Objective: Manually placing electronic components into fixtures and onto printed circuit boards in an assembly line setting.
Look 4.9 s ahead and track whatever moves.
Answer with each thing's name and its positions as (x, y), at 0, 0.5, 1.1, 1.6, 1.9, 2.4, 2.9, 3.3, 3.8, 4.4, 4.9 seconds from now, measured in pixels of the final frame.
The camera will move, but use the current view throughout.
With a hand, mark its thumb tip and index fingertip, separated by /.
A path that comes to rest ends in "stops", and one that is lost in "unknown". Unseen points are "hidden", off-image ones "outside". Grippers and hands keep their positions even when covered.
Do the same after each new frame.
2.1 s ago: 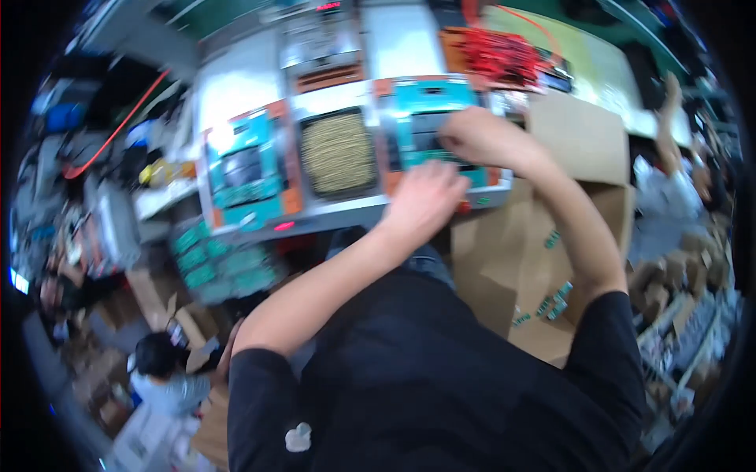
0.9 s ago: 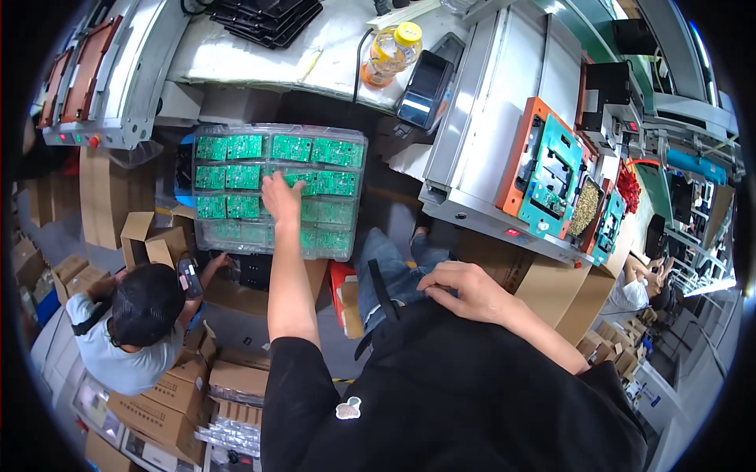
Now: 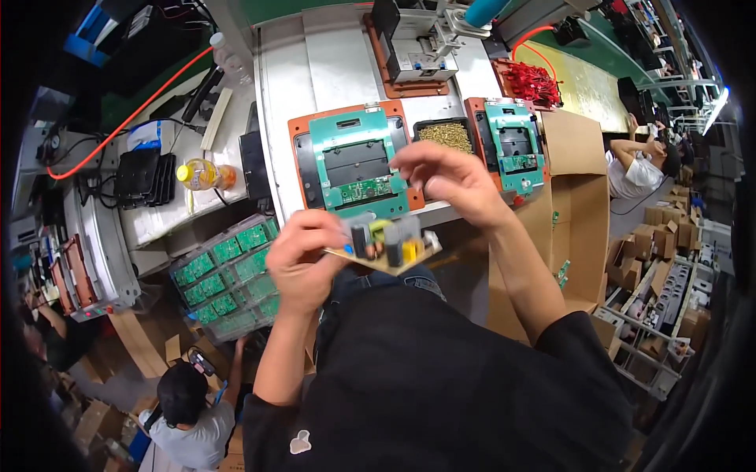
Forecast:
power circuit board with yellow transformer: (385, 244) (346, 176) (349, 168) (347, 164) (349, 164) (353, 160) (341, 88) stops
power circuit board with yellow transformer: (264, 257) (264, 257) (264, 257) (264, 257) (264, 257) (264, 257) (278, 256) (250, 270) (274, 269) (492, 145) (489, 146)
left hand: (348, 246)/(339, 238) (314, 178)/(292, 151) (340, 186)/(331, 170) (339, 195)/(332, 182) (341, 194)/(335, 184) (359, 180)/(352, 166) (292, 251)/(266, 255) (258, 266)/(260, 267) (231, 278)/(259, 248) (430, 189)/(428, 169) (418, 164)/(416, 152)
right hand: (431, 190)/(398, 162) (373, 186)/(366, 163) (374, 176)/(365, 150) (373, 186)/(359, 163) (373, 187)/(359, 161) (397, 168)/(387, 137) (431, 243)/(423, 236) (352, 261)/(372, 268) (345, 276)/(331, 253) (474, 152)/(473, 129) (444, 162)/(441, 140)

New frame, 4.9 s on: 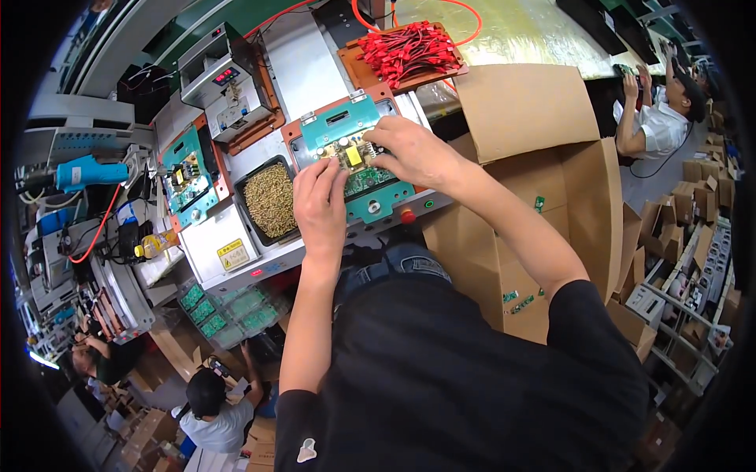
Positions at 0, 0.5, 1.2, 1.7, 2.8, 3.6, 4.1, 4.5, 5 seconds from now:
short red wire with connectors: hidden hidden hidden (426, 17) outside (422, 213) (420, 218) hidden hidden
left hand: (343, 173)/(337, 162) (330, 185)/(317, 173) (283, 298)/(288, 294) (272, 292)/(278, 288) (284, 281)/(287, 277) (231, 245)/(240, 232) (243, 224)/(254, 215) stops
right hand: (377, 163)/(369, 139) (429, 145)/(427, 131) (427, 42)/(419, 36) (428, 16)/(423, 9) outside (409, 196)/(401, 206) (417, 211)/(421, 221) (440, 203)/(447, 209) (441, 201)/(448, 205)

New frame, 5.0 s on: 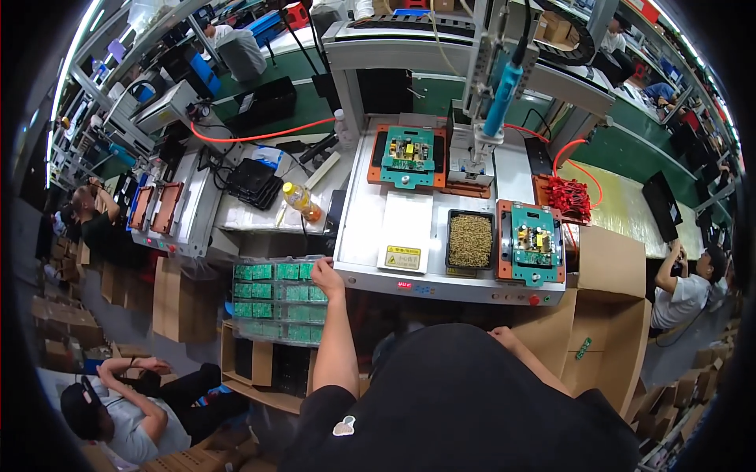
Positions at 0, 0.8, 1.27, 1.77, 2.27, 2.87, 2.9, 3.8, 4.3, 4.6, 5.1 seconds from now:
power circuit board with yellow transformer: (409, 150) (409, 150) (409, 150) (409, 150) (409, 150) (409, 150) (409, 150) (377, 229) (408, 261) (431, 209) (418, 252)
short red wire with connectors: hidden hidden hidden hidden hidden hidden hidden hidden (447, 280) (456, 247) (502, 281)
teal hinged fixture lid: (409, 157) (409, 157) (409, 157) (409, 157) (385, 228) (379, 230) (381, 230) (402, 161) stops
black plastic housing: hidden hidden hidden hidden (374, 222) (374, 222) (374, 222) (375, 227) (396, 243) (422, 202) (403, 240)
left hand: (320, 259)/(330, 259) (306, 264)/(316, 263) (307, 263)/(316, 262) (305, 241)/(304, 240) (371, 269)/(353, 273) (364, 277)/(355, 269) (364, 278)/(357, 268) (362, 259)/(377, 213) (372, 285)/(417, 238) (337, 250)/(299, 194) (405, 279)/(392, 230)
right hand: (485, 334)/(487, 340) (474, 351)/(477, 354) (475, 353)/(477, 353) (472, 356)/(472, 356) (470, 355)/(472, 357) (465, 356)/(468, 357) (464, 357)/(467, 358) (459, 347)/(462, 346) (450, 286)/(444, 281) (463, 250)/(450, 243) (508, 284)/(512, 277)

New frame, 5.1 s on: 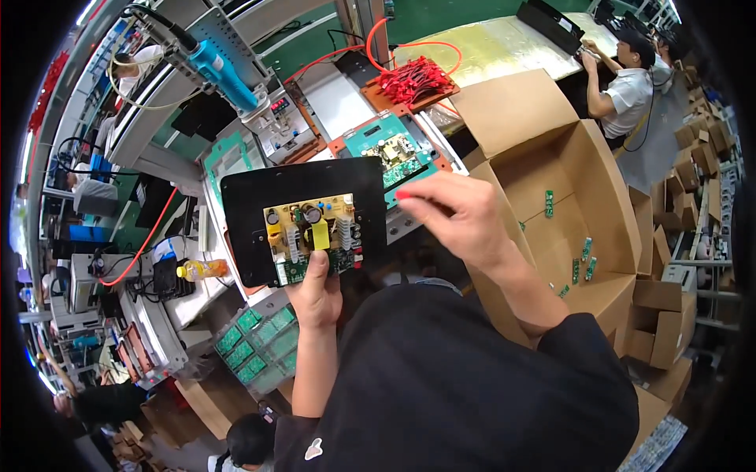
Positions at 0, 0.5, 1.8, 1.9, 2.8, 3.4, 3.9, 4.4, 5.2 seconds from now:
power circuit board with yellow transformer: (311, 225) (319, 249) (349, 239) (347, 241) (351, 246) (404, 216) (471, 26) stops
short red wire with connectors: (403, 195) (349, 211) (370, 196) (368, 196) (369, 203) (463, 245) hidden hidden hidden
black plastic housing: (305, 218) (287, 247) (318, 234) (316, 236) (324, 243) (401, 207) (471, 29) stops
left hand: (321, 253)/(288, 219) (343, 276)/(301, 256) (355, 264)/(331, 240) (353, 265)/(335, 246) (344, 275)/(330, 259) (411, 234)/(393, 208) (454, 235)/(457, 229) (366, 287)/(369, 280) (361, 275)/(363, 270)
right hand: (410, 194)/(410, 185) (364, 222)/(366, 209) (382, 209)/(380, 191) (382, 208)/(381, 191) (381, 214)/(380, 195) (465, 198)/(459, 174) (551, 135)/(541, 135) (430, 187)/(442, 191) (409, 240)/(424, 245)

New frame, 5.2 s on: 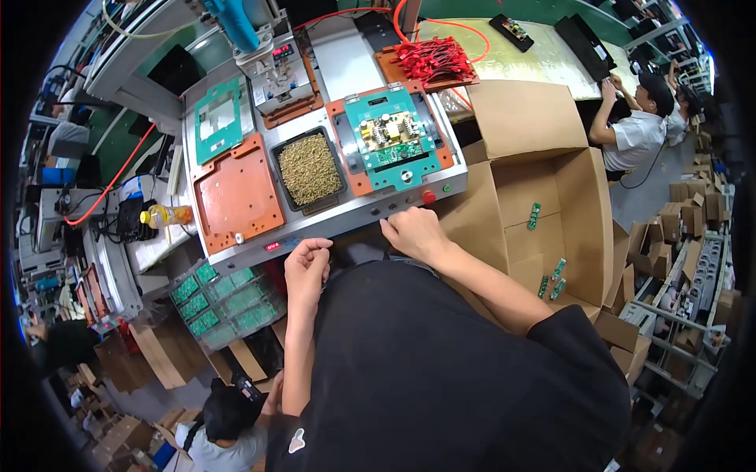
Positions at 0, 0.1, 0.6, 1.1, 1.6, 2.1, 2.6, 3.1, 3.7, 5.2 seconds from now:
black plastic housing: hidden hidden (129, 209) (158, 201) (158, 203) (103, 212) (202, 193) (213, 190) (209, 195) (241, 178)
left hand: (326, 250)/(329, 245) (329, 253)/(332, 248) (263, 229)/(264, 222) (164, 228)/(162, 208) (163, 226)/(163, 210) (109, 223)/(101, 214) (233, 230)/(236, 208) (205, 217)/(207, 207) (195, 230)/(195, 215) (278, 209)/(277, 198)
right hand: (383, 223)/(397, 231) (382, 214)/(394, 221) (434, 193)/(445, 203) (454, 273)/(465, 277) (433, 286)/(439, 285) (425, 292)/(425, 290) (397, 280)/(399, 276) (387, 267)/(388, 265) (524, 237)/(524, 242) (322, 187)/(304, 175)

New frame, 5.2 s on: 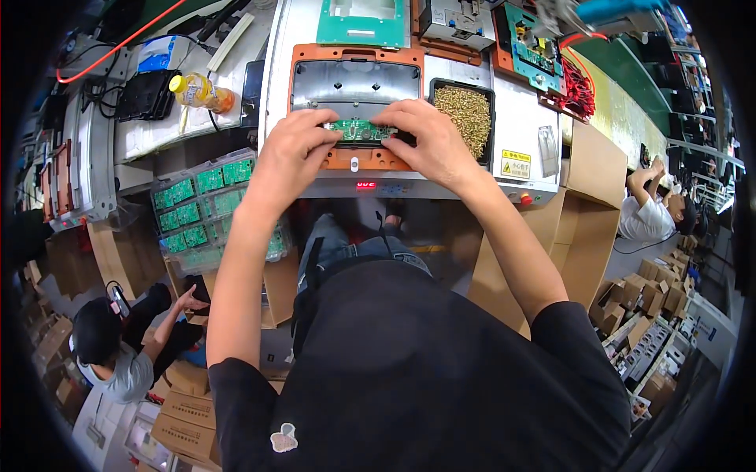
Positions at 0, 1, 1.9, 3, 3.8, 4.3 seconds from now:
teal hinged fixture lid: (361, 14) (361, 14) (361, 14) (361, 14) (357, 60) (342, 101)
narrow green circuit board: (358, 131) (352, 130) (352, 129) (393, 148) (337, 140) hidden
left hand: (330, 143)/(336, 131) (322, 144)/(326, 133) (325, 145)/(330, 134) (250, 188)/(237, 176) (300, 68)/(301, 56) (346, 168)/(341, 139)
right hand: (390, 140)/(378, 119) (377, 141)/(371, 120) (380, 137)/(370, 121) (431, 159)/(417, 140) (371, 146)/(361, 137) (365, 153)/(362, 134)

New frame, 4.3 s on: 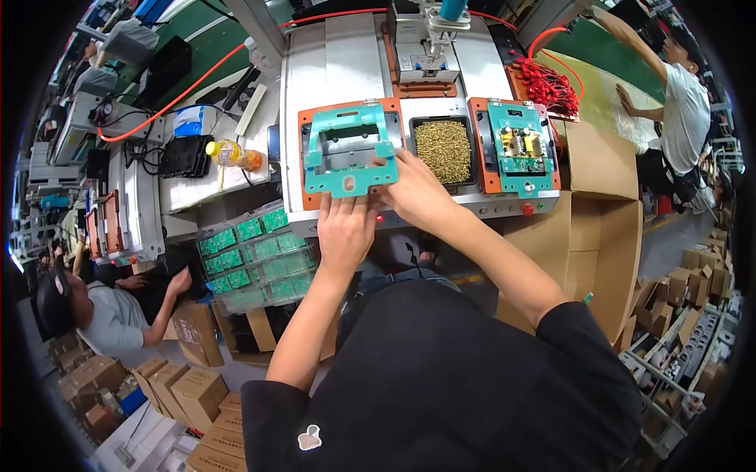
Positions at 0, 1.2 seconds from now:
left hand: (371, 207)/(362, 182) (372, 191)/(379, 180)
right hand: (385, 192)/(379, 175) (381, 144)/(380, 142)

